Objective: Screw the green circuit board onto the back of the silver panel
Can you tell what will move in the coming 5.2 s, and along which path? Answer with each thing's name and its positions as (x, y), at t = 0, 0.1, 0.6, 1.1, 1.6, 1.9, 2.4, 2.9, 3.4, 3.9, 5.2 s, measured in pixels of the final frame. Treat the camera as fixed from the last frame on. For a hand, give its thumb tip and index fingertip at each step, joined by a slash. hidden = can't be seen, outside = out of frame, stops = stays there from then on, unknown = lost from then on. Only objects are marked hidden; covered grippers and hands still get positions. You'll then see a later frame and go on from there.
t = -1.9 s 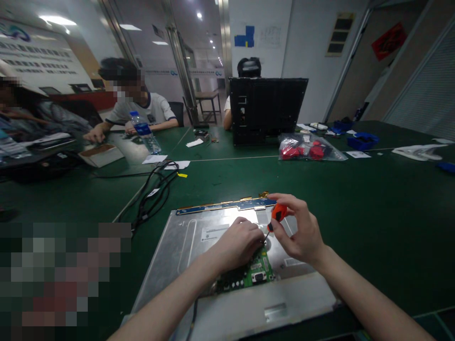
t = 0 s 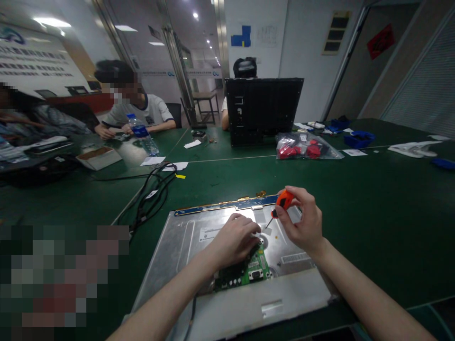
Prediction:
orange-handled screwdriver: (280, 206) (283, 202) (285, 196) (285, 197) (284, 199) (283, 201) (281, 204) (284, 216) (277, 232) (276, 239) (276, 245)
left hand: (255, 239)/(259, 239) (255, 237)/(256, 237) (276, 267)/(275, 267) (275, 264)/(277, 266) (262, 268)/(266, 272) (267, 268)/(271, 274) (265, 270)/(270, 280) stops
right hand: (279, 208)/(285, 188) (280, 205)/(287, 185) (283, 197)/(288, 181) (282, 197)/(286, 183) (282, 199)/(285, 185) (281, 201)/(285, 186) (278, 207)/(281, 190) (281, 212)/(281, 194) (274, 235)/(272, 214) (274, 245)/(270, 225) (280, 254)/(272, 236)

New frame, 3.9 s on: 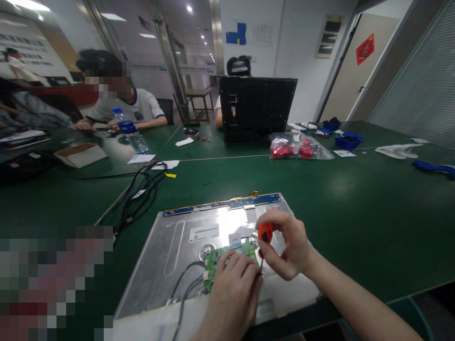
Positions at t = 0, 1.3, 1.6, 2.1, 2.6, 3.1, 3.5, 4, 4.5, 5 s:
orange-handled screwdriver: (264, 241) (265, 247) (267, 246) (266, 246) (266, 252) (264, 250) (265, 253) (265, 249) stops
right hand: (263, 246)/(259, 227) (269, 255)/(260, 238) (269, 254)/(262, 237) (270, 255)/(261, 238) (263, 258)/(251, 239) (265, 256)/(251, 238) (259, 264)/(249, 240) (267, 256)/(252, 236) (262, 262)/(251, 241) (270, 257)/(249, 235)

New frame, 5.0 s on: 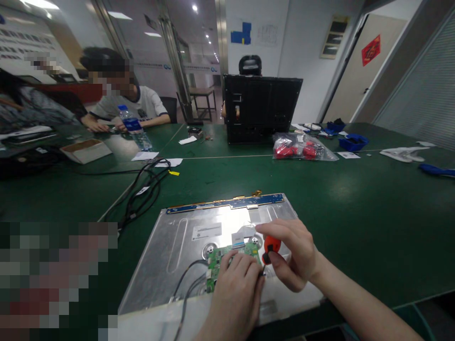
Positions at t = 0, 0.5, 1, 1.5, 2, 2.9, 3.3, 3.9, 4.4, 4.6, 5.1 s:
right hand: (275, 257)/(255, 234) (263, 254)/(257, 238) (279, 253)/(259, 238) (268, 250)/(264, 240) (277, 253)/(260, 238) (277, 250)/(259, 233) (270, 250)/(262, 233) (276, 252)/(259, 232) (271, 249)/(262, 235) (269, 253)/(259, 235) (271, 251)/(259, 232)

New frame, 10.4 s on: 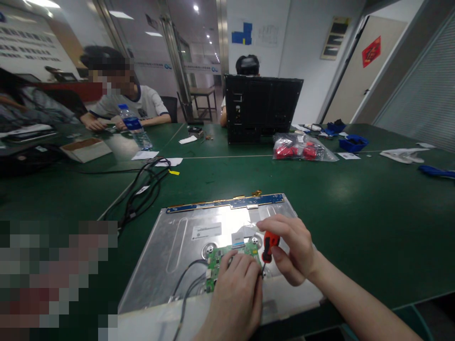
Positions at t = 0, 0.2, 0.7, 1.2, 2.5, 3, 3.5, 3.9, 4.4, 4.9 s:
right hand: (275, 251)/(257, 231) (275, 250)/(259, 230) (263, 251)/(257, 232) (274, 251)/(258, 232) (272, 249)/(260, 232) (274, 253)/(256, 228) (268, 245)/(259, 228) (264, 249)/(260, 236) (274, 246)/(261, 230) (262, 248)/(260, 235)

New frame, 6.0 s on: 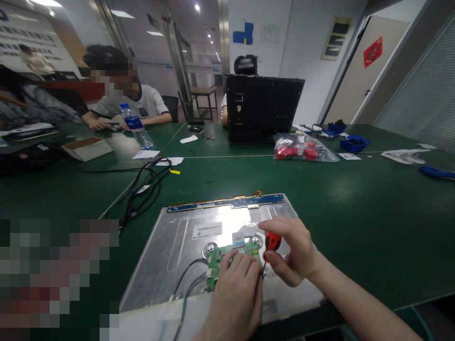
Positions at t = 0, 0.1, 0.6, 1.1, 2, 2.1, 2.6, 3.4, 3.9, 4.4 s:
right hand: (271, 254)/(258, 232) (274, 253)/(257, 231) (267, 247)/(259, 231) (276, 251)/(258, 232) (274, 252)/(258, 231) (277, 249)/(259, 228) (268, 245)/(260, 230) (272, 246)/(260, 231) (259, 251)/(259, 234) (274, 248)/(260, 229)

